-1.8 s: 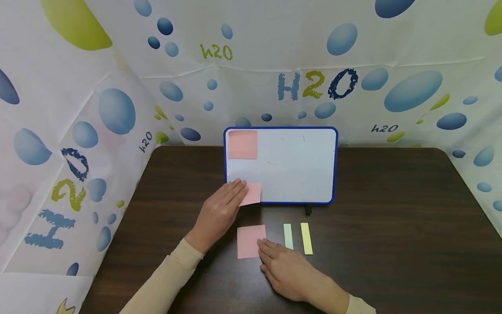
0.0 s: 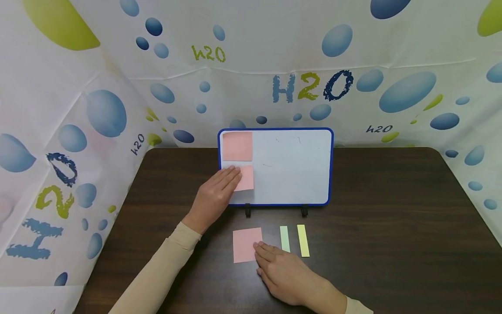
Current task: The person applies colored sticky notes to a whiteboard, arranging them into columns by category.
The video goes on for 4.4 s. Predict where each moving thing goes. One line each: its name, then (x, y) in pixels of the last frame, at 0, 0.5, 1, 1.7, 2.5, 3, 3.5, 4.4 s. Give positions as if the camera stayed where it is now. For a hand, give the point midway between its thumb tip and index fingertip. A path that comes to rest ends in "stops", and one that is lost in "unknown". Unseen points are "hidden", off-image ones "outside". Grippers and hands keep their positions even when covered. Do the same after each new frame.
right hand: (249, 262) (249, 261) (249, 261) (248, 259) (277, 212) (304, 187) (310, 185) (307, 188)

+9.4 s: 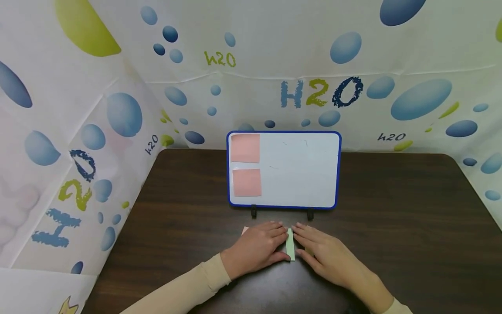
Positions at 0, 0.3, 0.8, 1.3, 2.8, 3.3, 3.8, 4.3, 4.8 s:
light green sticky note strip: hidden hidden hidden (286, 243) (287, 238) (289, 239) (288, 239) (287, 237) (286, 232)
light green sticky strip pad: (290, 245) (290, 245) (288, 245) (287, 248) (287, 251) (285, 255) (284, 254) (285, 251) (285, 245)
left hand: (284, 246) (283, 248) (283, 246) (281, 244) (280, 240) (282, 241) (282, 239) (281, 236) (280, 232)
right hand: (288, 243) (287, 244) (286, 246) (286, 246) (286, 255) (284, 256) stops

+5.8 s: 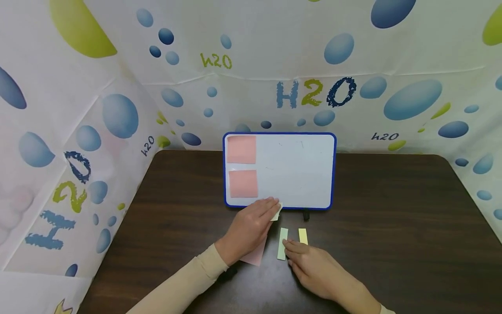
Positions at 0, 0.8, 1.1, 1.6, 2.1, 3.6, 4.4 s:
light green sticky note strip: (277, 214) (273, 184) (275, 176) (265, 155) (269, 152) (274, 153) (274, 153)
left hand: (271, 212) (267, 182) (268, 172) (259, 154) (263, 149) (267, 152) (267, 152)
right hand: (280, 255) (280, 254) (280, 254) (280, 254) (280, 255) (278, 256) (295, 213)

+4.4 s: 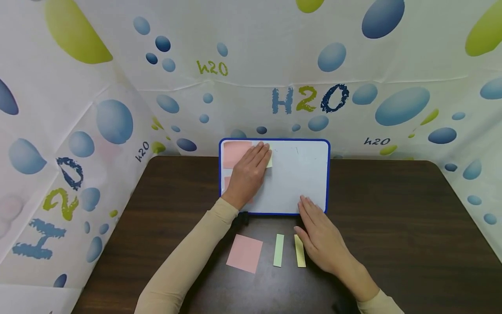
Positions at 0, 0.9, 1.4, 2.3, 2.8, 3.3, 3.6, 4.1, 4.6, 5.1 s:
left hand: (263, 156) (264, 156) (264, 156) (266, 162) (266, 167) (265, 172) (265, 174) (264, 177) unknown
right hand: (291, 216) (298, 197) stops

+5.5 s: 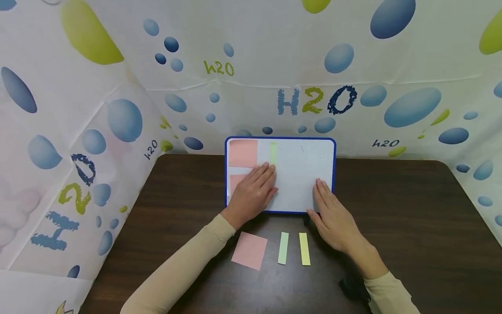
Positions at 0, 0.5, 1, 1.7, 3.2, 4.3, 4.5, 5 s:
left hand: (271, 181) (272, 195) (276, 210) (279, 240) (280, 249) (280, 243) (280, 241) (278, 237)
right hand: (304, 199) (301, 204) (299, 213) (289, 235) unknown

